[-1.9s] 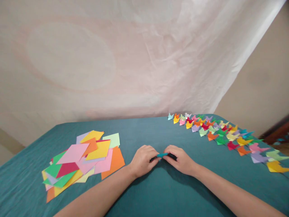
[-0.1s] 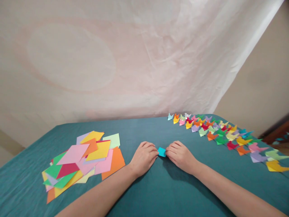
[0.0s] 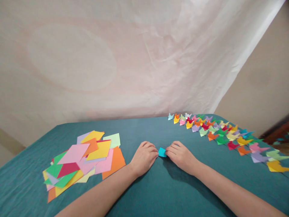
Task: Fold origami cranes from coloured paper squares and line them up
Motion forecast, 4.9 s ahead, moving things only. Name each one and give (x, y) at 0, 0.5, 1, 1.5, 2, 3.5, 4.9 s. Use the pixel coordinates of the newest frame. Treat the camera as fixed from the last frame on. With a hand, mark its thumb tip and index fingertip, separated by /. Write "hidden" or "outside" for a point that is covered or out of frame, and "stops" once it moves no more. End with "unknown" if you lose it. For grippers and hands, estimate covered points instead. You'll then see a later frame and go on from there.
right hand: (168, 154)/(167, 157) (167, 160)/(166, 157) (167, 158)/(165, 156) (167, 155)/(166, 157) (167, 152)/(166, 156) (167, 152)/(167, 155) (171, 161)/(163, 157)

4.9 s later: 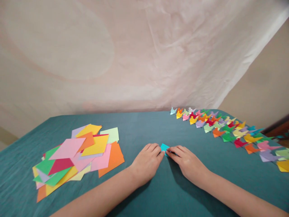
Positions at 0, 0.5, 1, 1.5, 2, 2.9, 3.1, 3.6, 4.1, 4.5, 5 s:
right hand: (173, 159)/(165, 154) (173, 158)/(165, 155) (171, 158)/(167, 157) (173, 157)/(164, 153) (173, 157)/(167, 155) (177, 156)/(167, 155) (177, 154)/(167, 153) (173, 152)/(165, 149) (176, 158)/(167, 156) (178, 158)/(170, 158) (177, 155)/(169, 157)

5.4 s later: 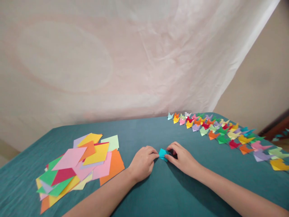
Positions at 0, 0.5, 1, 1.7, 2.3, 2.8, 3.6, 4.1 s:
turquoise folded origami paper: (163, 154) (161, 155) (163, 153) (164, 161) stops
left hand: (153, 160)/(161, 158) (160, 160)/(163, 149) (160, 160)/(164, 146) (163, 167)/(165, 166) (163, 160)/(163, 162) (162, 159)/(162, 161) (161, 159)/(162, 161) (162, 160)/(165, 157)
right hand: (167, 156)/(167, 154) (163, 155)/(162, 151) (166, 149)/(165, 148) (163, 156)/(160, 157) (169, 160)/(168, 161) (170, 161)/(169, 163) stops

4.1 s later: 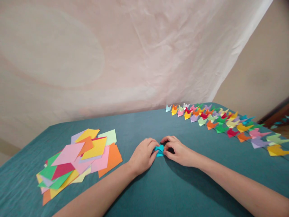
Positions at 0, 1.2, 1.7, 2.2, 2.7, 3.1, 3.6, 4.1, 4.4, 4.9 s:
left hand: (158, 151)/(161, 148) (166, 173)/(165, 151) (166, 174)/(166, 151) (166, 174)/(164, 152) (164, 174)/(162, 154) (164, 171)/(161, 155) (162, 167)/(159, 154) (162, 164)/(162, 151) (162, 165)/(161, 152) (163, 167)/(161, 152)
right hand: (166, 152)/(166, 155) (182, 159)/(163, 156) (177, 159)/(164, 156) (172, 157)/(164, 156) (174, 159)/(162, 159) (172, 158)/(162, 159) (171, 158)/(163, 159) (169, 158)/(163, 159) (167, 159)/(160, 157) (169, 157)/(162, 158)

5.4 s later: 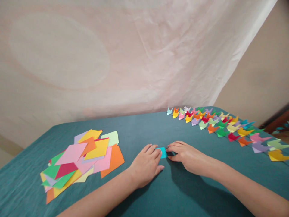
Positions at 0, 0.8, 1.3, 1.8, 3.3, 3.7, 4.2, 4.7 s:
left hand: (165, 168)/(164, 154) (164, 167)/(162, 154) (157, 153)/(159, 150) (159, 157)/(157, 150) (159, 157)/(160, 158) (163, 162)/(161, 159) (163, 158)/(160, 159) (162, 155)/(162, 156)
right hand: (175, 159)/(169, 162) (169, 159)/(163, 158) (171, 159)/(165, 159) (165, 154)/(166, 153) (166, 157)/(166, 158) stops

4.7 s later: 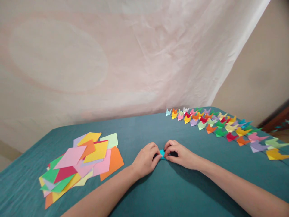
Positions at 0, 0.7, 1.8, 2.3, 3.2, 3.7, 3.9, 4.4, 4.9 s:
left hand: (161, 156)/(161, 157) (161, 155)/(160, 157) (170, 178)/(167, 159) (173, 186)/(166, 159) (171, 181)/(166, 159) (163, 157)/(163, 157) stops
right hand: (167, 157)/(166, 159) (172, 160)/(164, 161) (171, 164)/(164, 161) (178, 162)/(166, 163) (167, 155)/(167, 156) stops

